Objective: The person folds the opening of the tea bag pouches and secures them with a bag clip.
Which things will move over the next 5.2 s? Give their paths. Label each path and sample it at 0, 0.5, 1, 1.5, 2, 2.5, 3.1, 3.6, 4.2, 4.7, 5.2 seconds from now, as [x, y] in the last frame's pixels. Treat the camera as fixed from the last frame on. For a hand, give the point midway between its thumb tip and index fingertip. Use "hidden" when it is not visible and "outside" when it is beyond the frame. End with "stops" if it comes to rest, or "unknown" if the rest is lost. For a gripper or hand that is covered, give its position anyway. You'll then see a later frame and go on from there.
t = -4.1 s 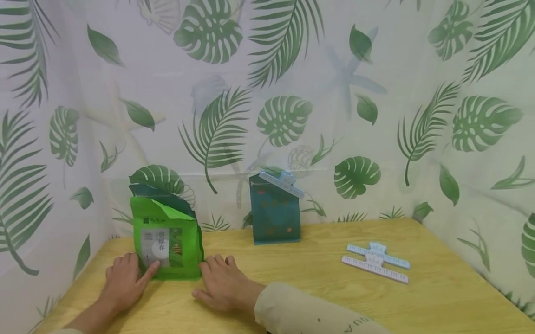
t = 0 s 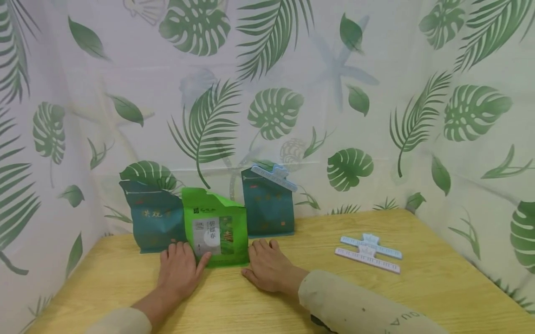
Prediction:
bright green tea pouch: [216, 231] [219, 231] [224, 230] [229, 230] [235, 229] [241, 229] [251, 228] [261, 227] [271, 225] [276, 224] [276, 224]
left hand: [213, 248] [217, 248] [220, 248] [225, 249] [229, 248] [236, 247] [245, 246] [251, 245] [259, 242] [264, 242] [256, 210]
right hand: [257, 253] [260, 253] [263, 252] [269, 253] [273, 252] [279, 254] [288, 251] [296, 251] [303, 246] [308, 244] [312, 213]

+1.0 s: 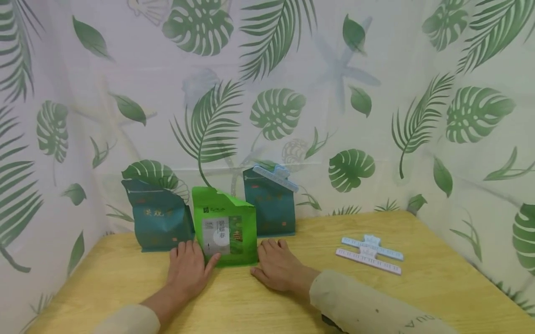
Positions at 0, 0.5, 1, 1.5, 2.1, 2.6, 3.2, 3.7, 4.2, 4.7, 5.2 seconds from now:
bright green tea pouch: [225, 230] [230, 230] [236, 229] [242, 229] [253, 228] [262, 227] [272, 225] [277, 224] stops
left hand: [221, 247] [226, 249] [230, 247] [237, 247] [246, 246] [252, 245] [260, 242] [265, 243] [257, 210] [272, 179] [279, 180]
right hand: [264, 252] [270, 253] [274, 253] [280, 254] [289, 251] [297, 252] [304, 246] [309, 245] [313, 214] [303, 185] [302, 187]

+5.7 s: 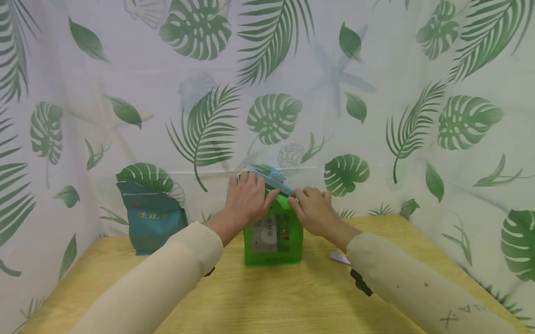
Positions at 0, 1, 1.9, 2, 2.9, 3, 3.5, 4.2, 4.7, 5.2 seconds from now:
pink bag clip: [339, 258] [339, 258] [339, 258] [365, 264] [335, 214] [332, 200] [308, 195] [287, 199] stops
left hand: [275, 188] [284, 194] [286, 195] [286, 196] [281, 194] [284, 194] [285, 196] [282, 194] [260, 193] [227, 201]
right hand: [296, 196] [297, 206] [357, 242] [362, 250] [332, 204] [333, 193] [316, 189] [295, 193] [292, 190] [294, 189]

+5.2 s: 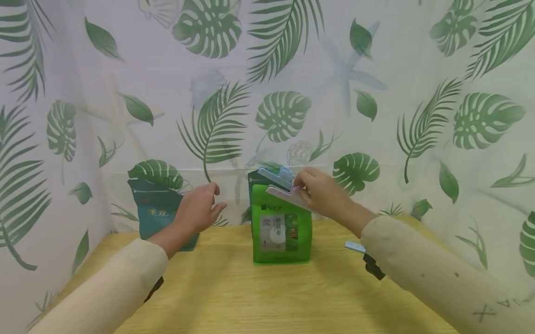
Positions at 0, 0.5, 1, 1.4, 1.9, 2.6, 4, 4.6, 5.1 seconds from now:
dark teal tea pouch: [160, 215] [160, 215] [160, 215] [160, 215] [160, 215] [165, 216] [175, 226] [180, 230] [183, 231]
left hand: [235, 198] [206, 207] [191, 220] [184, 231] [182, 236] [167, 231] [174, 240] [175, 239] [181, 245]
right hand: [302, 187] [289, 204] [273, 230] [264, 250] [256, 257] [249, 249] [233, 248] [224, 244] [226, 249]

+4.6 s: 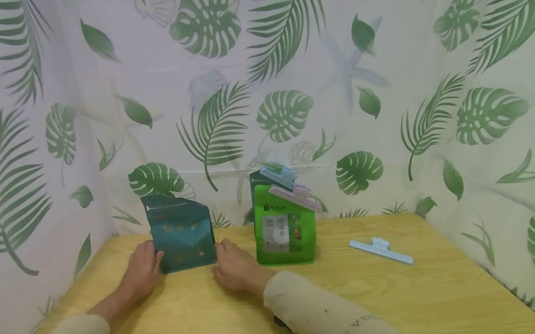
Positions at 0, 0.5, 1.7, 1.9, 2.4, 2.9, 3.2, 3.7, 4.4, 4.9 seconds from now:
dark teal tea pouch: [182, 234] [185, 235] [187, 240] [187, 241] [191, 244] [196, 246] [198, 245] [203, 248] [210, 250] [217, 251]
left hand: [176, 243] [183, 249] [184, 250] [184, 251] [189, 253] [193, 253] [197, 252] [201, 250] [209, 252] [215, 250]
right hand: [227, 247] [229, 252] [228, 262] [228, 263] [231, 270] [234, 273] [236, 275] [238, 277] [245, 280] [251, 280]

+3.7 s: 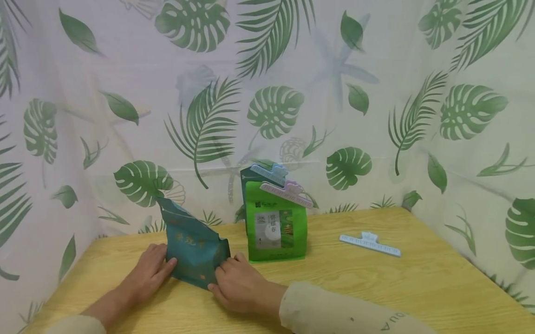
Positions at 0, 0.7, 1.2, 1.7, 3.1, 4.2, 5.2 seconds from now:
dark teal tea pouch: [194, 247] [202, 249] [208, 250] [212, 252] [224, 254] [233, 254] [243, 255]
left hand: [192, 249] [201, 251] [206, 248] [211, 249] [221, 251] [230, 253] [240, 258]
right hand: [230, 276] [237, 278] [243, 277] [248, 278] [263, 278] [273, 279] [284, 280]

